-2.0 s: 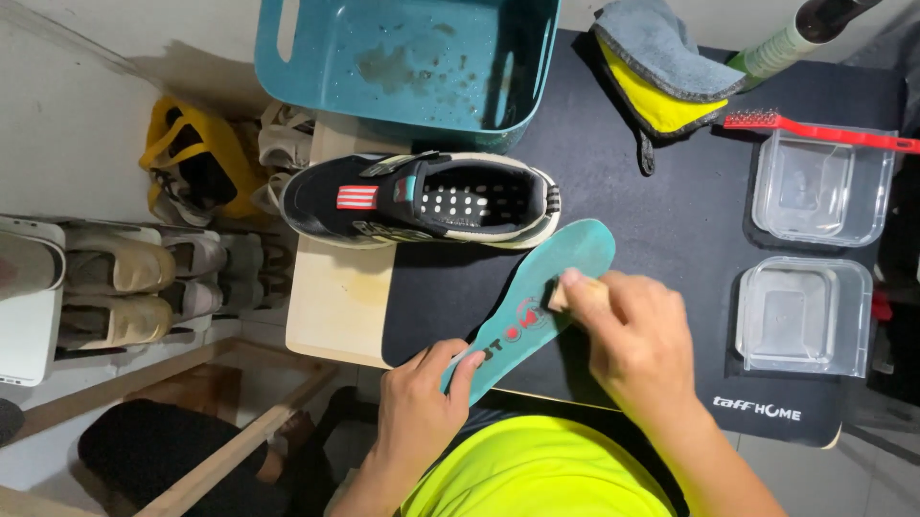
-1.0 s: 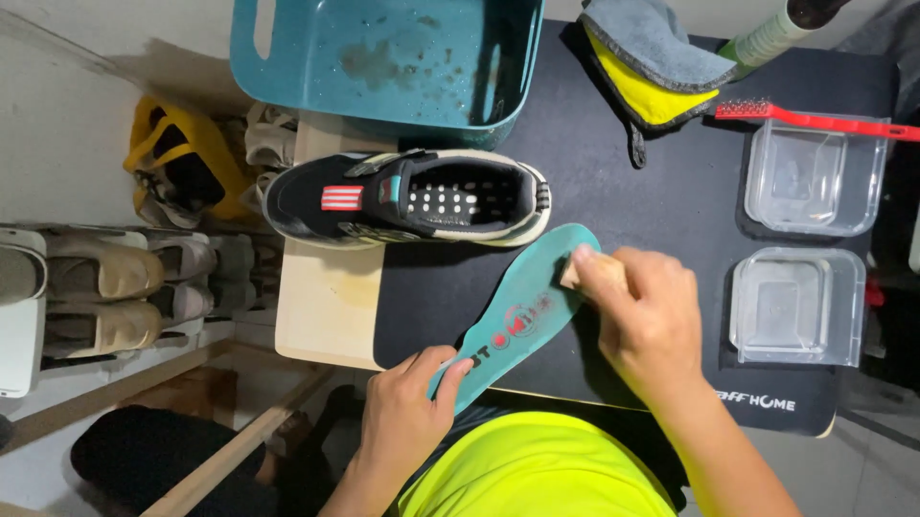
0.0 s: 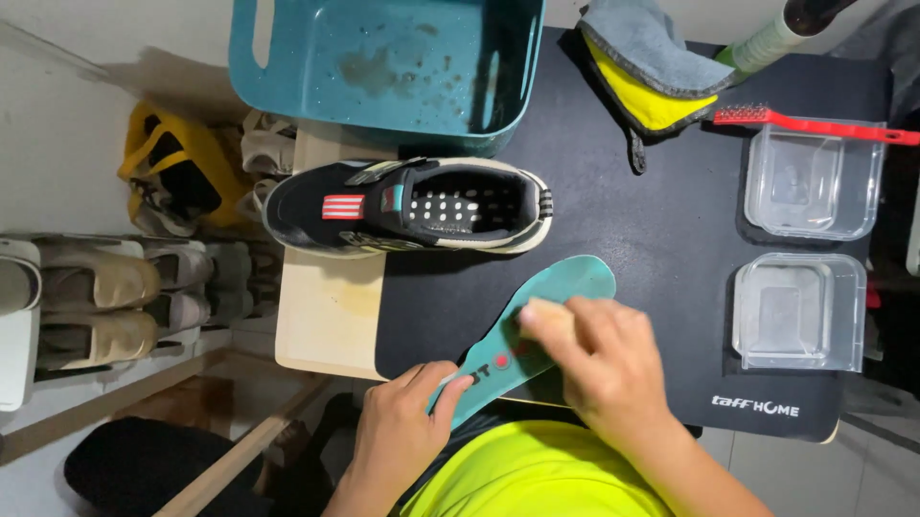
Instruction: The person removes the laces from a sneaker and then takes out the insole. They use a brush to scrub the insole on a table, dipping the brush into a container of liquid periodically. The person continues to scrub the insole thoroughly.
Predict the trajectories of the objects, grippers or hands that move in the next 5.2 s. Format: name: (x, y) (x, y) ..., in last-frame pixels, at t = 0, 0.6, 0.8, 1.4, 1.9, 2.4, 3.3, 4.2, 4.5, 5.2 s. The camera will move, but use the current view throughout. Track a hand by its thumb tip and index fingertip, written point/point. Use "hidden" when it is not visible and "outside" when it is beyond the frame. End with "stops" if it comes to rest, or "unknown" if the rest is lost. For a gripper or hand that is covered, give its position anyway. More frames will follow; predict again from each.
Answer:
teal shoe insole: (517, 339) (520, 342) (519, 344) (520, 346) (521, 344) (525, 343) (517, 345) (525, 331) (522, 346) (530, 317)
wooden brush with black bristles: (552, 322) (580, 283) (581, 304) (574, 304) (598, 289) (629, 273) (574, 279) (504, 370) (578, 268) (520, 349)
right hand: (576, 331)/(534, 315) (589, 296)/(559, 269) (572, 307)/(557, 284) (568, 314)/(550, 290) (596, 297)/(576, 270) (617, 278)/(607, 252) (606, 294)/(549, 270) (520, 373)/(472, 369) (610, 280)/(549, 257) (545, 364)/(496, 349)

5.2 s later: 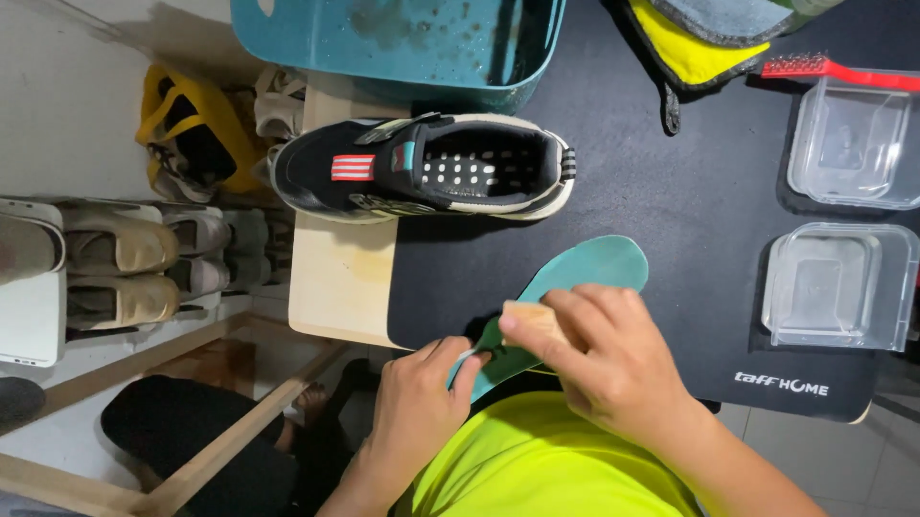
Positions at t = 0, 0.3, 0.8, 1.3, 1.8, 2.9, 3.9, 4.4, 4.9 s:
teal shoe insole: (549, 287) (538, 319) (537, 320) (538, 319) (546, 301) (541, 306) (545, 286) (535, 307) (530, 302)
wooden brush with black bristles: (538, 320) (613, 231) (589, 243) (591, 260) (556, 337) (550, 352) (526, 365) (541, 353) (557, 335)
left hand: (477, 358)/(468, 359) (483, 359)/(470, 358) (487, 358)/(472, 360) (485, 361)/(472, 360) (484, 362)/(471, 361) (483, 355)/(471, 357) (492, 336)/(482, 336) (476, 352)/(465, 353) (471, 358)/(458, 356)
right hand: (564, 336)/(513, 320) (645, 242)/(584, 219) (626, 260)/(560, 233) (627, 274)/(569, 253) (568, 343)/(530, 336) (560, 367)/(529, 352) (538, 377)/(503, 360) (556, 366)/(522, 343) (567, 351)/(541, 323)

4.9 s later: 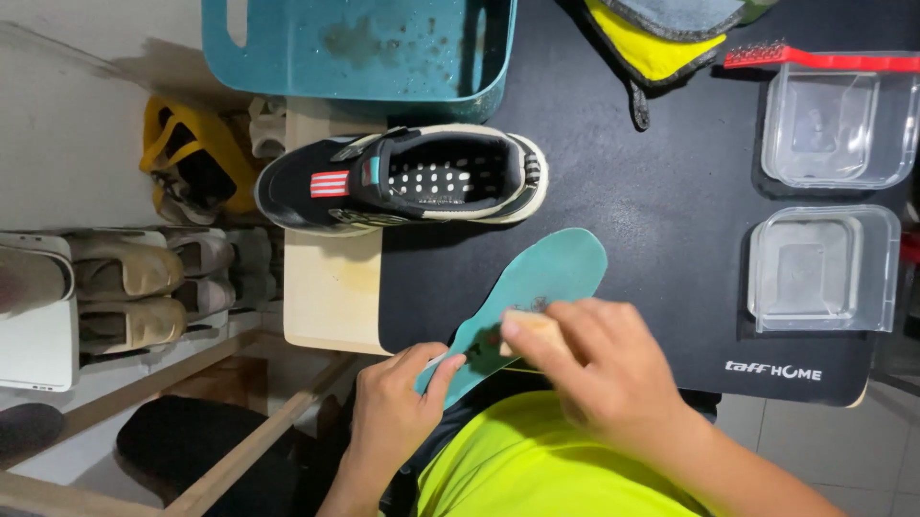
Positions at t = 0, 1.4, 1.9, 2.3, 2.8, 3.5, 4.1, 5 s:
teal shoe insole: (515, 302) (511, 318) (499, 335) (501, 334) (515, 323) (524, 312) (508, 321) (506, 327)
wooden brush with black bristles: (535, 333) (580, 236) (522, 308) (542, 305) (602, 253) (509, 361) (525, 365) (573, 319)
right hand: (547, 348)/(518, 323) (604, 253)/(560, 233) (532, 318)/(502, 306) (551, 314)/(521, 294) (602, 265)/(580, 237) (515, 365)/(486, 343) (533, 375)/(490, 364) (542, 321)/(576, 342)

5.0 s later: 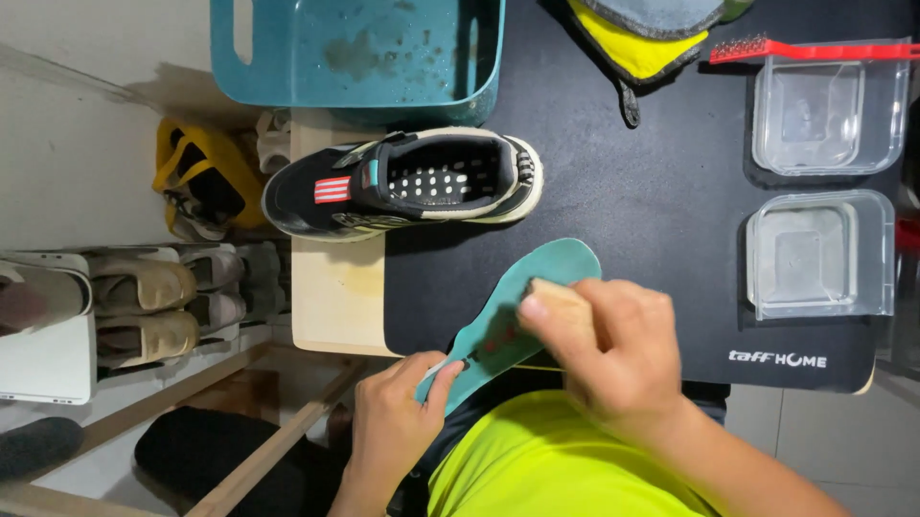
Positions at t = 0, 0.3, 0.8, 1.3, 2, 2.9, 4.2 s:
teal shoe insole: (503, 325) (500, 330) (466, 342) (472, 364) (523, 381) (554, 312) (546, 295)
wooden brush with black bristles: (563, 310) (557, 268) (651, 291) (648, 339) (698, 366) (696, 368) (643, 324)
left hand: (458, 369)/(446, 370) (452, 380)/(441, 373) (405, 395)/(393, 390) (418, 430)/(402, 423) (466, 447)/(453, 436) (495, 357)/(469, 324) (283, 334)/(257, 306)
right hand: (533, 312)/(568, 333) (574, 277)/(531, 262) (672, 295)/(673, 242) (678, 315)/(598, 304) (620, 381)/(656, 342) (626, 387)/(648, 355) (592, 361)/(604, 316)

